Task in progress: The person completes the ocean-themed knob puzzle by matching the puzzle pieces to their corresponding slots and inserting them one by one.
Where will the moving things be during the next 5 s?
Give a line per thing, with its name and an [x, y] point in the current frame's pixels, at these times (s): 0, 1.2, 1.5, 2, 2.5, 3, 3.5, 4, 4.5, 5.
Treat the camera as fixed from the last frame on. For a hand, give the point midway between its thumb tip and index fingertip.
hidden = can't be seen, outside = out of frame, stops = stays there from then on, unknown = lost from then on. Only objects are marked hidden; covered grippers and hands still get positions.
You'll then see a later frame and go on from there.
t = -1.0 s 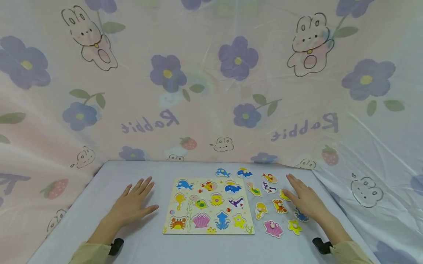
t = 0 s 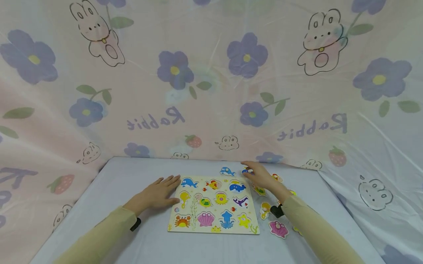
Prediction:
light blue dolphin puzzle piece: [227, 172] [226, 171] [225, 171] [216, 170] [194, 181] [188, 183] stops
right hand: [244, 169] [227, 171] [227, 171] [217, 171] [197, 179] [189, 182] [187, 182] [188, 182] [208, 165] [255, 160]

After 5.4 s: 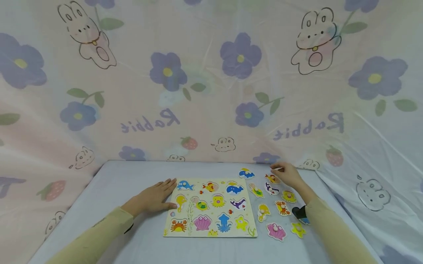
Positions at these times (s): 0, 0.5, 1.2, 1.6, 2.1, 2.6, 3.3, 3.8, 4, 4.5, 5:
red and yellow fish puzzle piece: [272, 178] [272, 179] [272, 178] [268, 175] [241, 175] [219, 182] [210, 186] stops
right hand: [274, 170] [274, 179] [274, 179] [269, 175] [243, 175] [221, 183] [210, 187] [210, 188] [210, 188] [216, 178] [241, 167]

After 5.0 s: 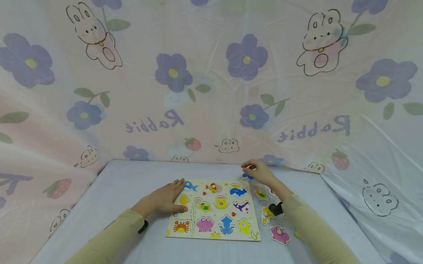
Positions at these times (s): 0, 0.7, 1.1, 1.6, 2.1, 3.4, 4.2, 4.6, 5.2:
dark blue whale puzzle piece: [249, 175] [249, 176] [249, 176] [249, 175] [246, 174] [236, 191] stops
right hand: [245, 169] [252, 176] [251, 176] [251, 175] [249, 175] [237, 190] [238, 191] [238, 191] [244, 181]

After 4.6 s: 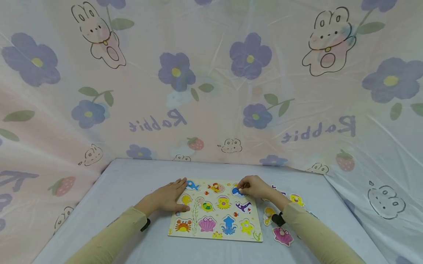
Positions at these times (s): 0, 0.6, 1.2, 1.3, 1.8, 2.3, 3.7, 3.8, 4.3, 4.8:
yellow seahorse puzzle piece: [269, 214] [269, 214] [269, 214] [269, 214] [269, 214] [269, 216] [240, 199] [234, 198] [208, 200] [192, 202]
right hand: [241, 191] [247, 181] [275, 181] [280, 184] [277, 205] [270, 217] [240, 198] [234, 197] [206, 199] [191, 202]

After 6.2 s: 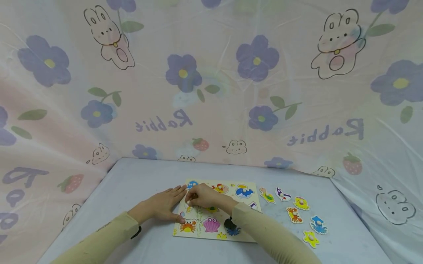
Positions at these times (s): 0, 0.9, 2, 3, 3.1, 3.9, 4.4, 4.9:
green and yellow turtle puzzle piece: [268, 196] [268, 196] [268, 196] [268, 196] [268, 196] [267, 193] [251, 192] [232, 196]
right hand: [189, 205] [198, 192] [269, 188] [269, 198] [269, 197] [268, 193] [251, 192] [233, 195]

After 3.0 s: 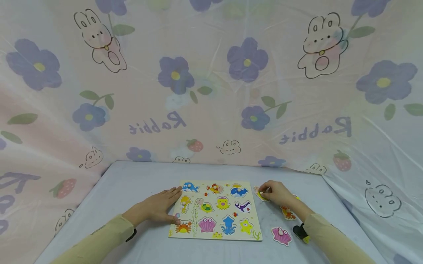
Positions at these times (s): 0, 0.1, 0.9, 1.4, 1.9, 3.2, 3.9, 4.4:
green and yellow turtle puzzle piece: [262, 194] [262, 194] [260, 191] [245, 190] [227, 195] [205, 206] stops
right hand: [263, 196] [263, 195] [262, 191] [245, 190] [227, 194] [204, 208] [204, 208] [215, 196]

